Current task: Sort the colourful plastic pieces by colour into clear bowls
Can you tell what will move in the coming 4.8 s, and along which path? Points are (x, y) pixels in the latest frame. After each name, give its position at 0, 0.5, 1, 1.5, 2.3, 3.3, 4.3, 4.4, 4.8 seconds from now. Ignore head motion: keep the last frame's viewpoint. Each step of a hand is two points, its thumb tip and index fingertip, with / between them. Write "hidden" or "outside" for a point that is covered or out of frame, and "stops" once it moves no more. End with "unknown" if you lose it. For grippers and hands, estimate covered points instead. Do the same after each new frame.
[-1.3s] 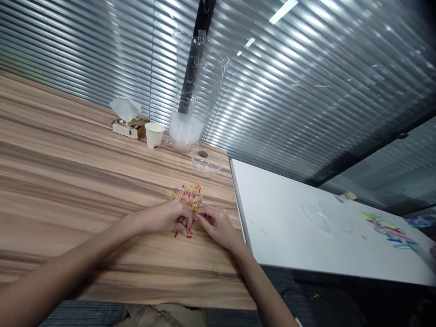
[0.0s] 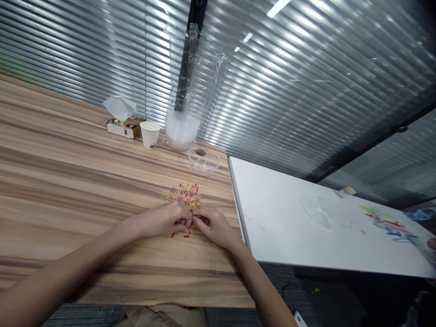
left hand: (187, 228)/(185, 233) (186, 228)/(185, 233) (184, 228)/(185, 232) (184, 229)/(185, 232) (185, 229)/(186, 232) (176, 225)/(178, 232) (170, 222)/(174, 222) (177, 235)/(180, 228) (183, 246)/(187, 239)
right hand: (195, 218)/(191, 226) (195, 219)/(190, 226) (195, 220)/(190, 227) (195, 220)/(191, 227) (195, 220)/(190, 227) (194, 220)/(190, 226) (203, 210)/(197, 215) (202, 210)/(197, 214) (206, 204)/(202, 206)

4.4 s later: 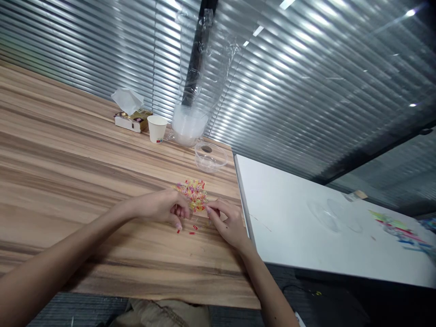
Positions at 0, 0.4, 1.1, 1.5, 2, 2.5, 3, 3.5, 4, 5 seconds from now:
small cluster of red plastic pieces: (190, 231) (191, 230) (184, 235) (179, 239) stops
left hand: (182, 231)/(185, 224) (188, 242)/(193, 236) (185, 241)/(186, 243) (175, 218)/(179, 221) (165, 188)/(170, 193) (177, 188)/(180, 192) (174, 188)/(178, 191) (187, 218)/(190, 226) (193, 209)/(199, 213) (185, 213)/(189, 220)
right hand: (209, 208)/(203, 211) (212, 201)/(207, 203) (208, 215)/(207, 218) (209, 212)/(208, 216) (186, 241)/(188, 244) (201, 211)/(198, 215) (200, 209)/(197, 209) (198, 210)/(194, 210) (200, 211)/(195, 213) (197, 213)/(195, 214)

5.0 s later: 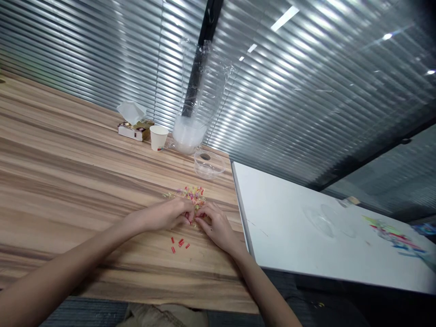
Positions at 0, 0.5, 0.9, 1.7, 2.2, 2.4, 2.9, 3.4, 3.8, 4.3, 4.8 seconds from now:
small cluster of red plastic pieces: (179, 243) (179, 243) (179, 243) (179, 243) (179, 243) (179, 243) (179, 243) (182, 244) (177, 245) (172, 246) (166, 247)
left hand: (185, 219)/(189, 225) (171, 238)/(176, 243) (164, 227)/(170, 230) (173, 206)/(174, 207) (171, 201)/(176, 205) (173, 201)/(177, 205) (198, 228)/(193, 232) (195, 258)/(194, 260) (171, 273)/(197, 260) (156, 282)/(185, 253) (191, 226)/(207, 206)
right hand: (197, 219)/(195, 219) (197, 220)/(195, 222) (194, 223)/(193, 226) (183, 250)/(173, 239) (172, 263)/(162, 247) (173, 264)/(160, 262) (220, 224)/(211, 224) (211, 217)/(206, 224) (212, 219)/(206, 228) (219, 216)/(213, 224) (207, 208)/(202, 207)

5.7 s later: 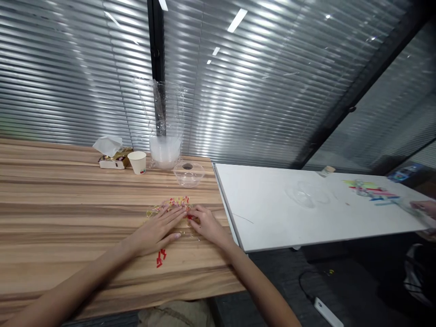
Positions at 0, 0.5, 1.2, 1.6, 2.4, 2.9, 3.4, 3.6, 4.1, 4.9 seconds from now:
handful of red plastic pieces: hidden hidden (164, 221) hidden hidden (168, 231) (166, 229) (167, 229) (166, 228) (165, 223)
left hand: (179, 237)/(189, 213) (173, 229)/(184, 213) (159, 208)/(172, 210) (164, 222)/(172, 217) (168, 229)/(174, 226) (171, 223)/(177, 223) (169, 224)/(175, 221) (169, 225)/(176, 223) (170, 223)/(176, 221) (168, 217)/(174, 216)
right hand: (190, 220)/(184, 218) (192, 219)/(189, 219) (168, 218)/(161, 216) (208, 206)/(205, 206) (199, 214)/(197, 215) (180, 222)/(178, 222) (199, 218)/(192, 216) (201, 218)/(194, 216) (197, 216)/(193, 217) (173, 212)/(171, 214)

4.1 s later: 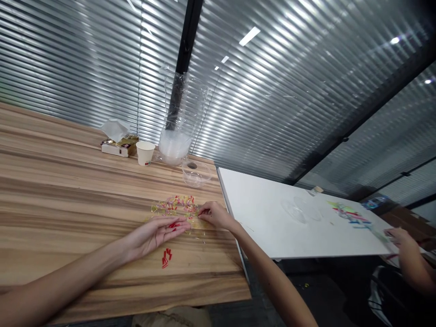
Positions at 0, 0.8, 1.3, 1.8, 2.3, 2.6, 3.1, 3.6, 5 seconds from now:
left hand: (177, 220)/(184, 219) (176, 214)/(182, 213) (176, 216)/(183, 211) (175, 213)/(180, 212) (178, 218)/(182, 214) (180, 221)/(185, 217) (180, 221)/(186, 214) (179, 220)/(183, 215) (167, 266)/(182, 253)
right hand: (201, 216)/(197, 218) (181, 209)/(179, 211) (176, 219)/(173, 219) (180, 215)/(177, 216) (183, 214)/(179, 213) (179, 221)/(177, 223) (180, 220)/(176, 219) (178, 219)/(176, 220) (191, 216)/(187, 217)

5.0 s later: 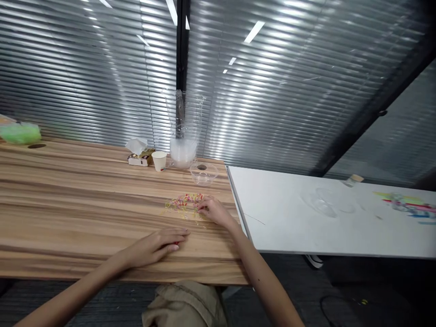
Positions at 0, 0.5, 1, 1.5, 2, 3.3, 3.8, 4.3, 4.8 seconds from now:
pile of multicoloured plastic pieces: (187, 203) (187, 203) (193, 201) (191, 192) stops
left hand: (177, 248)/(190, 239) (186, 252)/(202, 239) (183, 220)/(195, 206) (163, 227)/(177, 209) (164, 223)/(175, 204) (171, 212)/(179, 207) (173, 233)/(179, 228) (173, 198)/(173, 202) (175, 199)/(174, 202)
right hand: (200, 211)/(197, 211) (201, 212)/(197, 215) (202, 210)/(198, 211) (202, 209)/(197, 212) (204, 209)/(198, 213) (180, 228)/(178, 233) (188, 208)/(183, 208) (184, 207)/(181, 208) (182, 208)/(180, 207)

